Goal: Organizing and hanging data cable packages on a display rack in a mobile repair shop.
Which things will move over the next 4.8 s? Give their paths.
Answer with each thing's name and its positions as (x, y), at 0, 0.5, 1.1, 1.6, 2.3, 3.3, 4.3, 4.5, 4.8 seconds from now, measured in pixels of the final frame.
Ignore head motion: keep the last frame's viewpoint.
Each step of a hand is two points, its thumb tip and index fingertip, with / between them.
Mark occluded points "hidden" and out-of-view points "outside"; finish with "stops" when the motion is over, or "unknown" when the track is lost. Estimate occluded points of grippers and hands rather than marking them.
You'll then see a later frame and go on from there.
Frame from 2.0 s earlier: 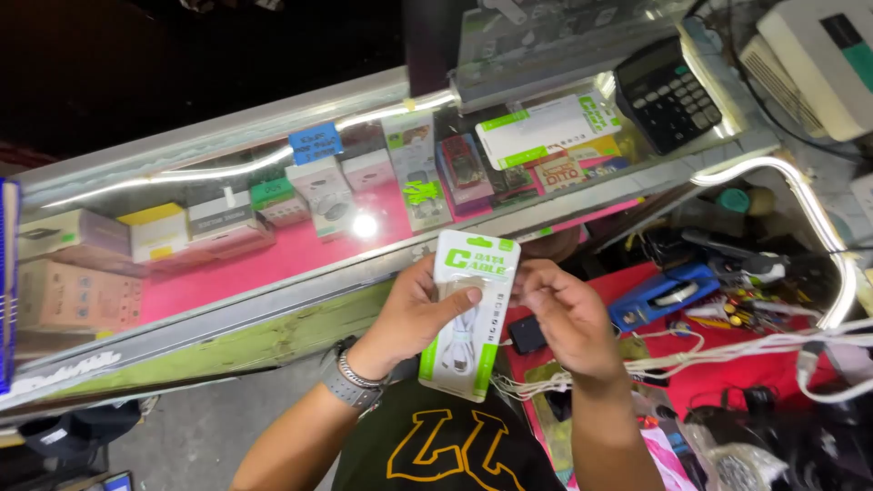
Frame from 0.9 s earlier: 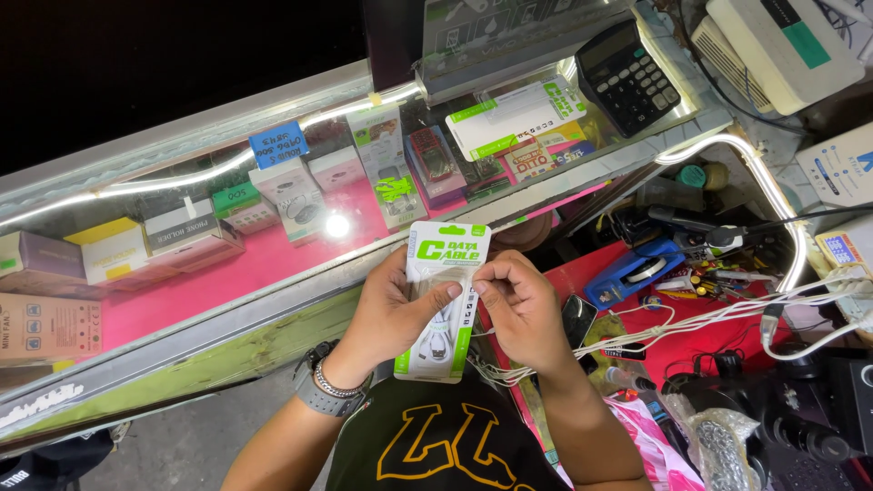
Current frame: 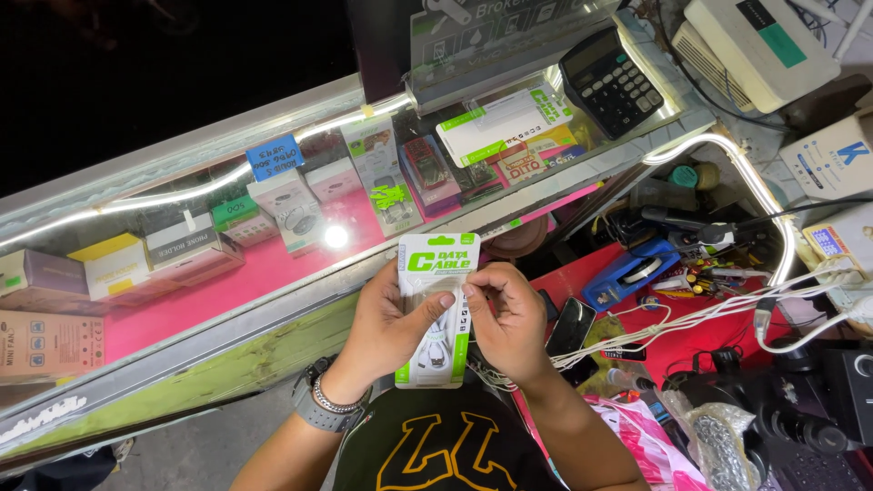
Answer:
white and green data cable package: (435, 311) (441, 314) (446, 319) (446, 324) (432, 323) (433, 245) (416, 241) (421, 232) (416, 228)
left hand: (457, 295)/(444, 266) (458, 308)/(448, 273) (462, 322)/(461, 281) (459, 320)/(461, 280) (447, 304)/(439, 280) (445, 306)/(443, 288) (459, 315)/(462, 302) (464, 309)/(468, 295) (462, 301)/(463, 289)
right hand: (468, 283)/(469, 277) (468, 294)/(503, 269) (475, 299)/(508, 265) (469, 300)/(504, 270) (464, 308)/(490, 259) (470, 319)/(467, 330) (615, 286)/(623, 285) (613, 294)/(616, 290) (616, 292)/(619, 292)

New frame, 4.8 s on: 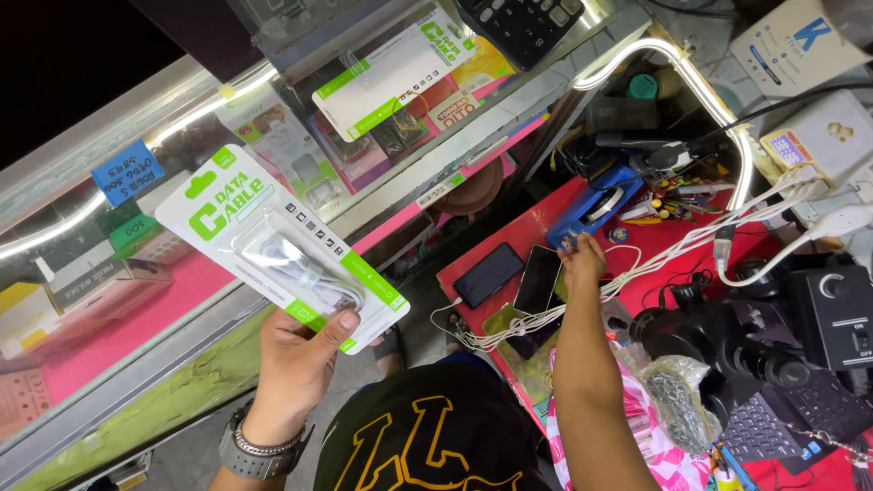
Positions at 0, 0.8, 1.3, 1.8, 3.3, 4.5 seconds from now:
white and green data cable package: (281, 248) (248, 256) (223, 266) (211, 274) (195, 317) (258, 268)
left hand: (354, 321)/(359, 303) (337, 316)/(334, 290) (328, 317)/(325, 301) (327, 322)/(312, 302) (317, 339)/(318, 317) (341, 341)/(342, 303)
right hand: (579, 235)/(583, 234) (517, 253)/(516, 244) (396, 306)/(399, 246) (375, 302)/(381, 253) (351, 301)/(347, 273) (382, 290)/(386, 331)

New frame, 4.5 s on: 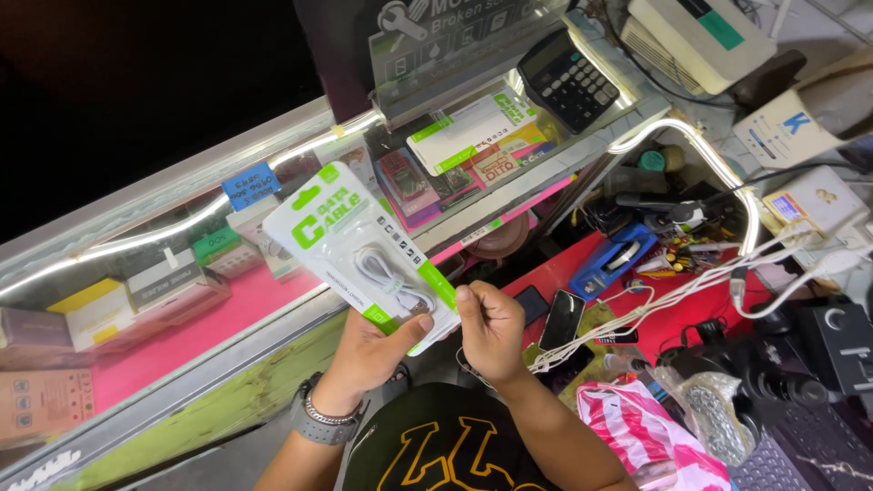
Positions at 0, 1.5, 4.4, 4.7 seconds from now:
white and green data cable package: (366, 256) outside hidden outside
left hand: (430, 323)/(432, 291) (663, 270)/(666, 231) unknown
right hand: (463, 286)/(460, 323) outside unknown

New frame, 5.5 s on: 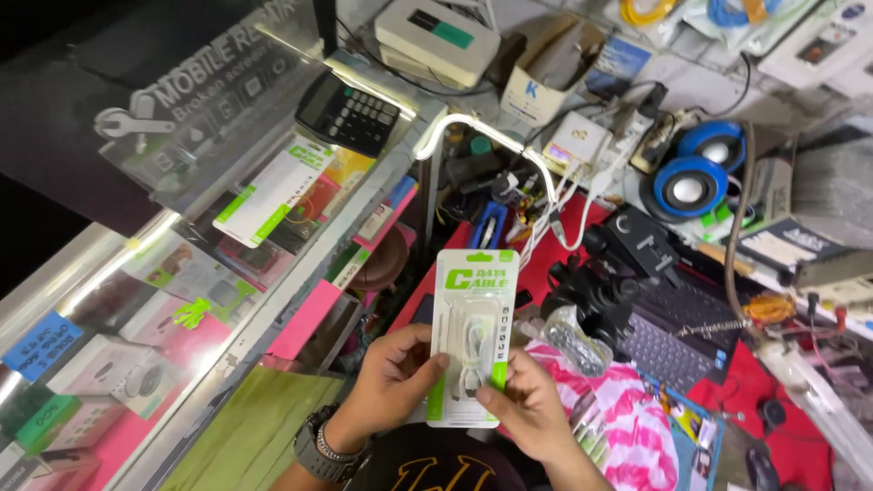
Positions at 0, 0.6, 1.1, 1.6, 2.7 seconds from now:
white and green data cable package: (472, 338) (471, 388) (471, 396) (468, 388) (420, 381)
left hand: (443, 356)/(454, 340) (438, 312)/(452, 309) (442, 329)/(462, 332) (448, 302)/(456, 305) (174, 311)/(173, 301)
right hand: (478, 391)/(475, 362) (481, 427)/(473, 394) (480, 431)/(471, 407) (483, 424)/(473, 386) (433, 408)/(422, 380)

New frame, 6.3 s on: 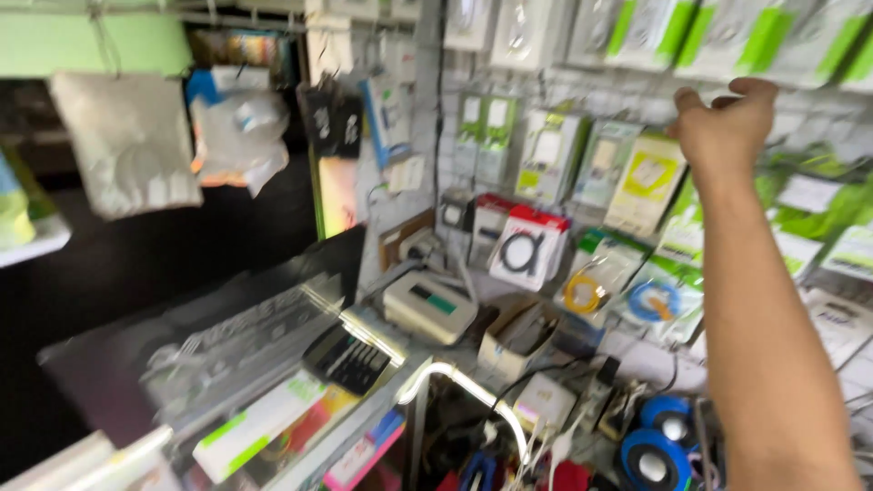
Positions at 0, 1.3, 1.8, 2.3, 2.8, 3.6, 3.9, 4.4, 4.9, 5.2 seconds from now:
left hand: (236, 486)/(223, 490) outside outside outside outside outside outside outside outside outside
right hand: (684, 90)/(727, 92) outside outside outside outside outside outside outside outside outside

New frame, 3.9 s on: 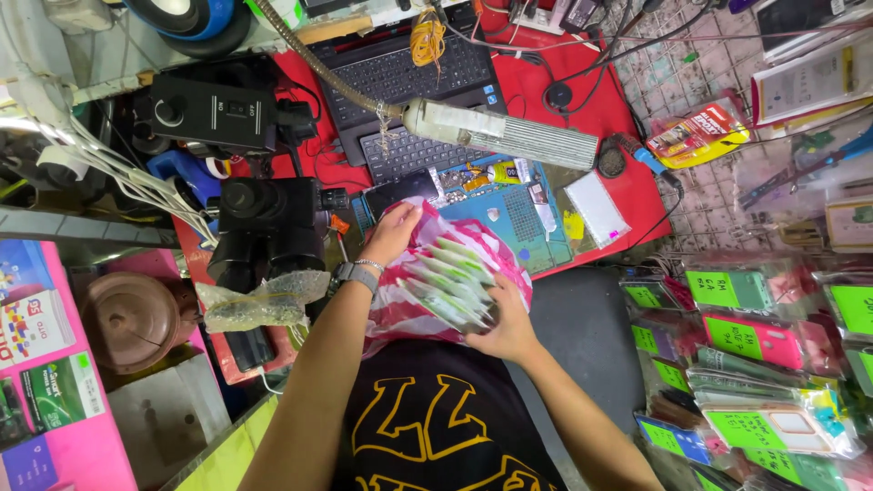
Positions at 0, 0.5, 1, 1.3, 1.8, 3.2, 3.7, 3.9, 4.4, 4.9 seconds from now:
pink and white striped plastic bag: (436, 273) (444, 289) (447, 278) (450, 273) (459, 273) stops
stack of data cable packages: (453, 284) (616, 278) (449, 274) (433, 269) (423, 266) (434, 279) (422, 271) (424, 271) (413, 274) (406, 274)
left hand: (430, 211)/(418, 203) (415, 248)/(412, 237) (385, 285)/(392, 268) (395, 281)/(392, 274) (450, 304)/(404, 249) (420, 316)/(401, 259) (422, 286)/(386, 248) (421, 290)/(383, 248) (395, 294)/(362, 265) (386, 299)/(369, 280)
right hand: (470, 332)/(486, 294) (620, 326)/(633, 281) (461, 293)/(480, 259) (430, 287)/(454, 258) (440, 276)/(436, 282) (490, 225)/(484, 232) (524, 229)/(517, 233) (521, 232)/(516, 237) (511, 227)/(505, 230) (679, 220)/(668, 217)

